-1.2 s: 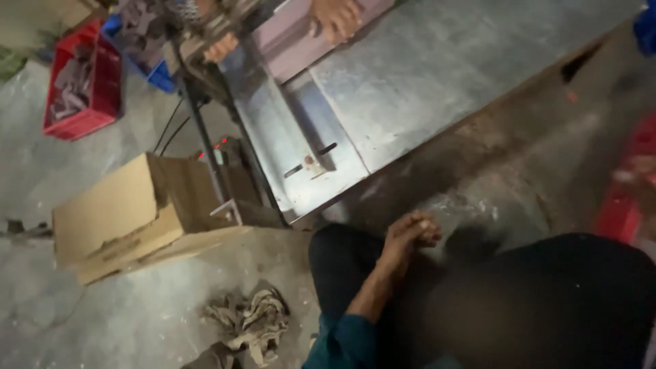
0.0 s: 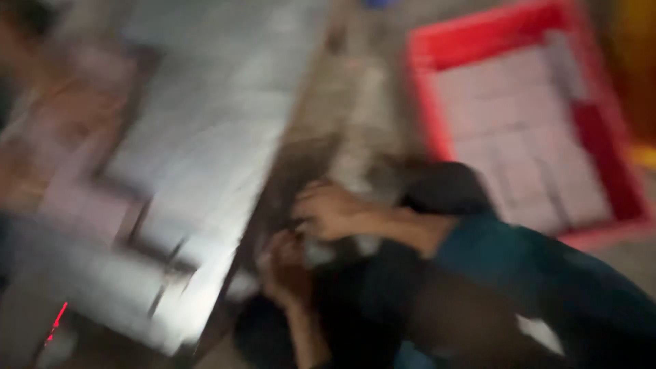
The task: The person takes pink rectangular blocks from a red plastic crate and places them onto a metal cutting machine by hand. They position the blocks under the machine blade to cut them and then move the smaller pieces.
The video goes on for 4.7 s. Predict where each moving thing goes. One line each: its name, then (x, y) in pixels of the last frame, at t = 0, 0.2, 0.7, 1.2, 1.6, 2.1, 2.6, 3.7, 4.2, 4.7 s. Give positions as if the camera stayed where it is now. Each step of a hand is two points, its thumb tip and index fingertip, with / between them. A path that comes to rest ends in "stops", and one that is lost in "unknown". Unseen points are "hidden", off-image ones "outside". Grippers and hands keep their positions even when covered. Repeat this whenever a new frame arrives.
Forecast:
small pink block: (70, 205) (70, 205) (70, 205) (148, 243) (222, 254) (529, 127) (576, 120) (611, 98) stops
small pink block: (114, 216) (114, 216) (114, 216) (208, 253) (265, 279) (378, 247) (374, 261) (633, 145) (625, 139) (619, 129)
left hand: (271, 257)/(277, 238) (250, 276)/(251, 248) (250, 271)/(244, 255) (244, 277)/(239, 254) (274, 280)/(270, 260) (354, 249)/(363, 221) (350, 260)/(359, 242) (350, 248)/(342, 239) (358, 249)/(352, 241) (367, 252)/(363, 245)
right hand: (306, 229)/(299, 218) (298, 230)/(294, 219) (154, 228)/(149, 211) (153, 240)/(145, 209) (232, 253)/(223, 224) (523, 154)/(513, 128) (577, 121)/(601, 111) (596, 158)/(625, 150) (583, 173)/(592, 175) (582, 159)/(582, 161)

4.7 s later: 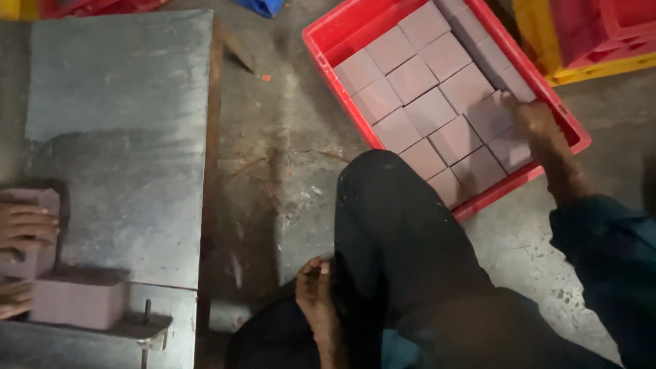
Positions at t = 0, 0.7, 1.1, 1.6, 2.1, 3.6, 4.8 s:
small pink block: (56, 299) (56, 299) (56, 299) outside (234, 304) (502, 110) (518, 108)
small pink block: (100, 302) (100, 302) (100, 302) outside (288, 316) (322, 301) (328, 299)
left hand: (324, 266)/(320, 258) (266, 251)/(264, 243) (203, 324)/(200, 306) (170, 341)/(176, 314) (282, 313)/(289, 281) (300, 298)/(315, 265) (305, 296)/(318, 264)
right hand: (505, 96)/(509, 96) (302, 138)/(297, 108) (86, 341)/(59, 324) (73, 366)/(53, 330) (251, 291)/(230, 252) (512, 126)/(531, 99) (528, 117)/(544, 97)

